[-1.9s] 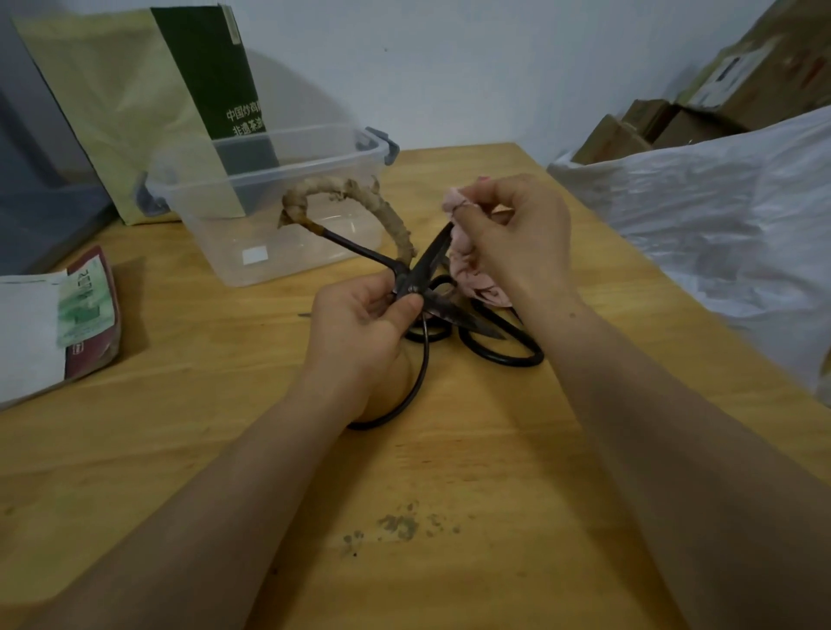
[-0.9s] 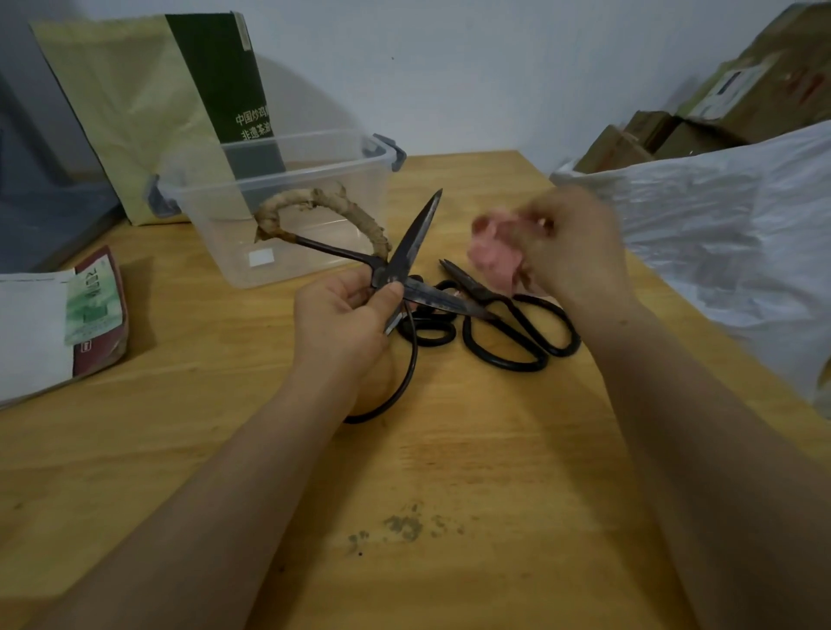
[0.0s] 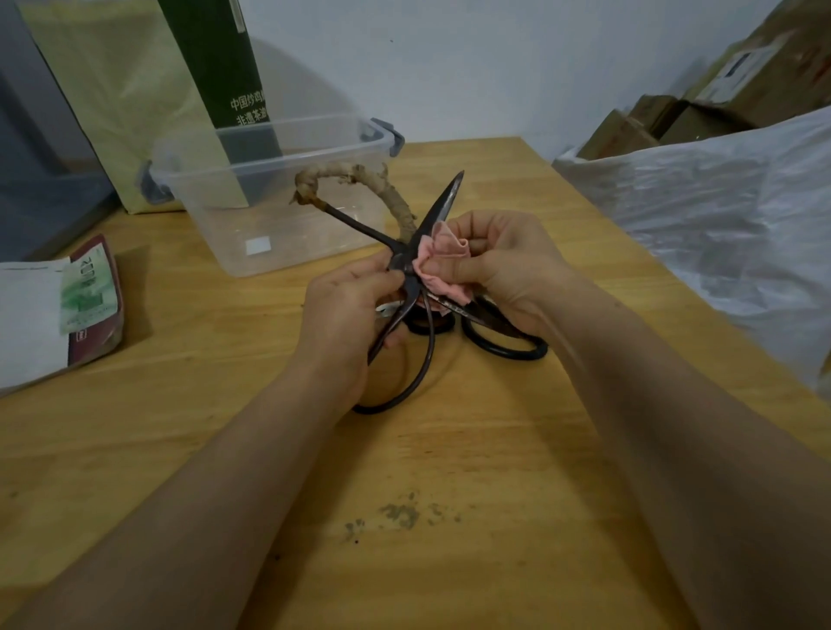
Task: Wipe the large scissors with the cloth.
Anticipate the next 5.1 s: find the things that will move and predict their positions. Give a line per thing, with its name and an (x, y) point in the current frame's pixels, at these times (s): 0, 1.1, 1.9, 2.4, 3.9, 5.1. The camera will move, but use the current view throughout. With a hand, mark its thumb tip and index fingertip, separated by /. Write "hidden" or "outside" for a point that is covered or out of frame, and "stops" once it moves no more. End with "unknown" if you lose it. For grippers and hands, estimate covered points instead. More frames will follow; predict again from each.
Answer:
large black scissors with wrapped handle: (404, 264) (395, 263) (403, 266) (418, 266) (357, 251) (370, 227)
pink cloth: (441, 266) (447, 264) (447, 277) (465, 262) (394, 250) (421, 295)
left hand: (400, 284)/(426, 274) (400, 274)/(403, 262) (411, 278)/(420, 266) (419, 277)/(427, 265) (353, 256)/(374, 246) (359, 240)/(299, 215)
right hand: (419, 275)/(425, 254) (426, 227)/(424, 254) (414, 262)/(418, 260) (431, 235)/(439, 238) (384, 269)/(379, 258) (441, 223)/(422, 250)

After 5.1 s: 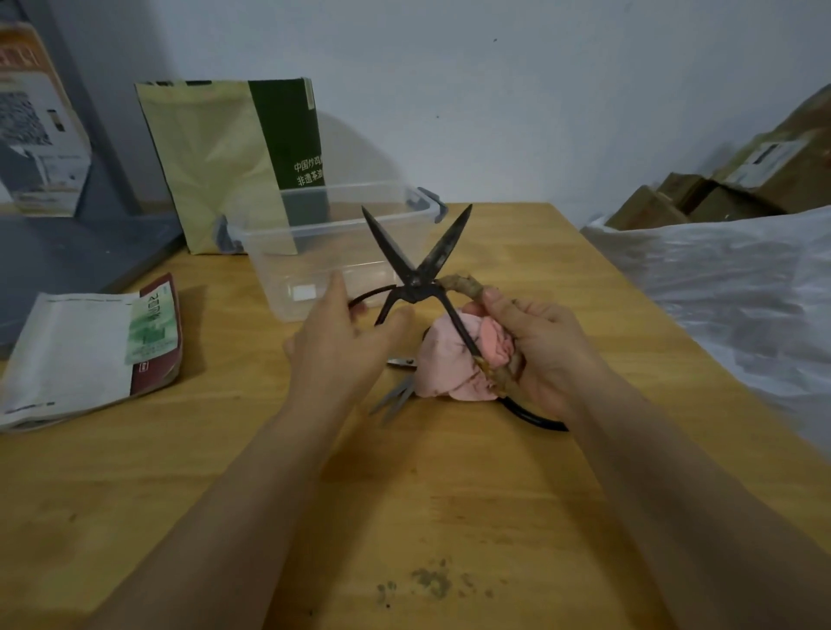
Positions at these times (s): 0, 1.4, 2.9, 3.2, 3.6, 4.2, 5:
large black scissors with wrapped handle: (417, 291) (431, 338) (458, 337) (449, 332) (447, 332) (436, 319) (469, 360)
pink cloth: (460, 357) (457, 340) (496, 349) (490, 346) (491, 340) (511, 309) (500, 301)
left hand: (407, 302)/(352, 274) (439, 343)/(449, 361) (465, 343)/(465, 357) (460, 340)/(459, 355) (461, 339)/(465, 352) (446, 322)/(463, 316) (477, 363)/(488, 369)
right hand: (483, 292)/(464, 315) (410, 313)/(413, 309) (473, 306)/(480, 307) (456, 310)/(465, 302) (467, 304)/(468, 299) (516, 275)/(516, 260) (496, 275)/(499, 255)

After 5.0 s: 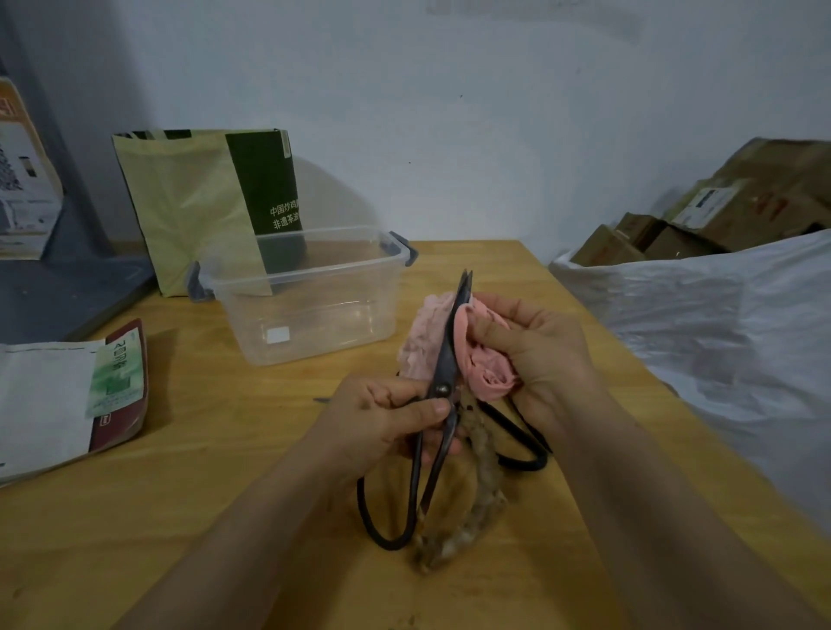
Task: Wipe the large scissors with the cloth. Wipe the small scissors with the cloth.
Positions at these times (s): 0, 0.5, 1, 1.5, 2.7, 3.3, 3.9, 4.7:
large black scissors with wrapped handle: (439, 403) (450, 423) (446, 426) (417, 398) (196, 480) stops
pink cloth: (465, 346) (485, 324) (464, 348) (478, 377) (478, 377) (526, 336) (521, 343) (513, 358)
left hand: (443, 409)/(456, 414) (455, 430)/(464, 431) (454, 432)/(463, 436) (427, 395)/(436, 402) (265, 360)/(258, 359) (405, 381)/(398, 369) (457, 330)/(465, 309) (497, 318)/(523, 332)
right hand: (459, 323)/(462, 303) (496, 304)/(492, 282) (470, 331)/(466, 309) (515, 312)/(503, 303) (323, 405)/(326, 426) (540, 336)/(533, 329) (517, 324)/(514, 319) (519, 319)/(513, 333)

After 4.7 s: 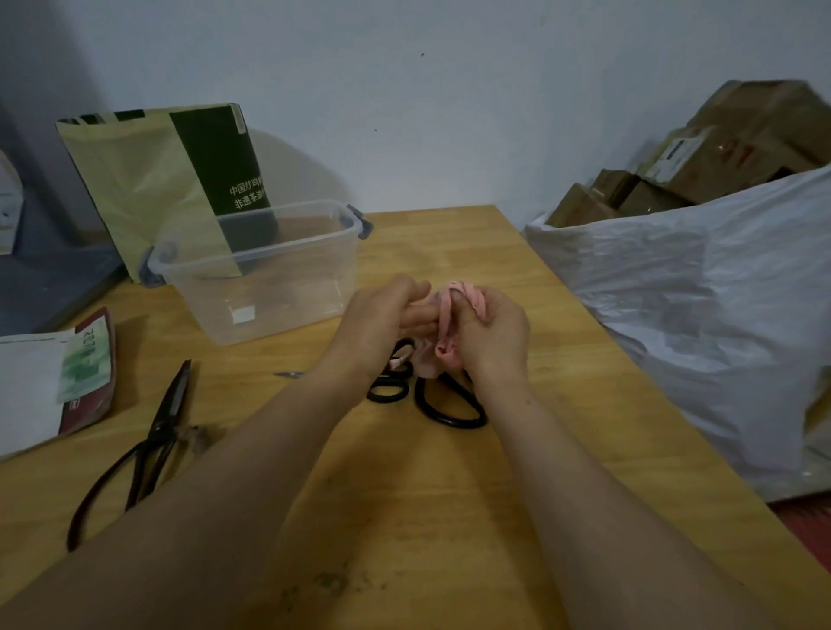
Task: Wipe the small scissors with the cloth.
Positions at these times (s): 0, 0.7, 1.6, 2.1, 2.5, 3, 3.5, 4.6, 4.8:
pink cloth: (453, 325) (455, 354) (427, 356) (405, 374) (446, 382) (447, 359) (387, 353) (379, 365) (385, 365)
small scissors with black and red handles: (399, 360) (402, 315) (369, 299) (340, 304) (310, 327) (318, 341) (346, 349) (349, 350) (356, 359)
left hand: (427, 287)/(454, 299) (406, 329)/(417, 294) (369, 346)/(364, 330) (368, 318)/(368, 311) (330, 339)/(334, 336) (336, 352)/(345, 352) (355, 356)/(348, 340) (367, 360)/(369, 345) (372, 361)/(371, 348)
right hand: (462, 286)/(454, 300) (466, 305)/(439, 316) (418, 311)/(417, 305) (390, 322)/(389, 320) (441, 337)/(429, 331) (435, 303)/(433, 303) (392, 331)/(385, 333) (360, 340)/(371, 339) (375, 330)/(386, 334)

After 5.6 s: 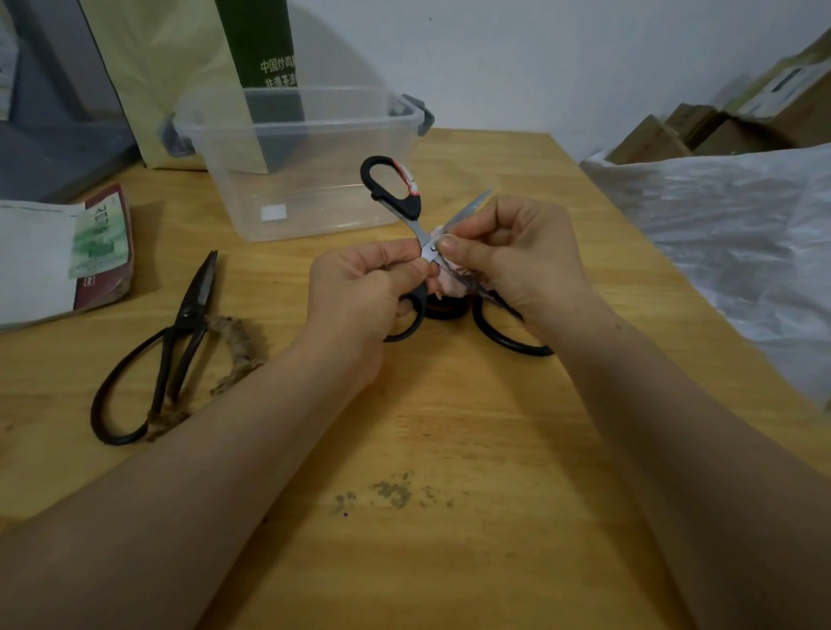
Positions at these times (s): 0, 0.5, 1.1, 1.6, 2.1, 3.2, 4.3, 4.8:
pink cloth: (452, 274) (463, 267) (438, 276) (443, 295) (453, 283) (461, 289) (473, 310) (469, 297)
small scissors with black and red handles: (427, 248) (421, 247) (415, 257) (419, 272) (425, 270) (428, 270) (425, 272) (429, 260)
left hand: (426, 265)/(425, 250) (421, 262)/(425, 246) (414, 277)/(426, 260) (420, 292)/(429, 284) (420, 291)/(428, 278) (418, 287)/(429, 278) (414, 290)/(425, 280) (422, 269)/(435, 268)
right hand: (442, 249)/(459, 243) (451, 232)/(440, 224) (413, 258)/(405, 243) (435, 272)/(412, 277) (448, 258)/(432, 255) (443, 259)/(441, 254) (445, 301)/(448, 293) (443, 264)/(467, 246)

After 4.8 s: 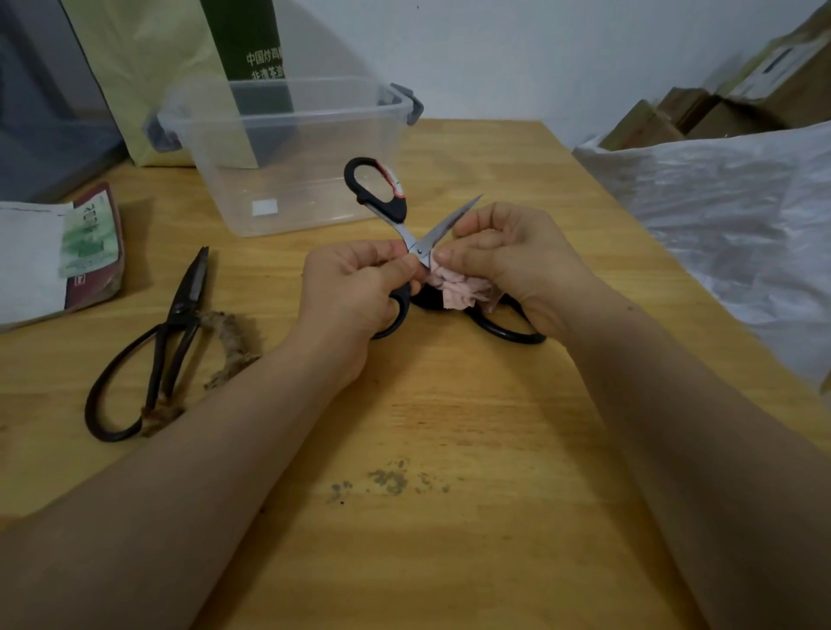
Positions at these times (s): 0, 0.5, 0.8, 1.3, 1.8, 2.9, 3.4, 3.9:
pink cloth: (461, 286) (457, 293) (458, 290) (456, 296) (452, 296) (467, 299) (472, 294) (485, 285)
small scissors with black and red handles: (419, 249) (417, 254) (415, 247) (415, 254) (396, 239) (370, 214) (365, 216) (381, 224)
left hand: (413, 259)/(426, 257) (413, 266)/(424, 266) (410, 260)/(421, 266) (412, 255)/(419, 271) (392, 242)/(405, 255) (361, 217)/(376, 230) (356, 216)/(373, 231) (375, 220)/(387, 225)
right hand: (435, 253)/(458, 235) (434, 268)/(463, 245) (441, 268)/(473, 248) (428, 270)/(449, 252) (428, 278)/(458, 256) (444, 275)/(486, 255) (478, 240)/(469, 226) (500, 206)/(490, 192)

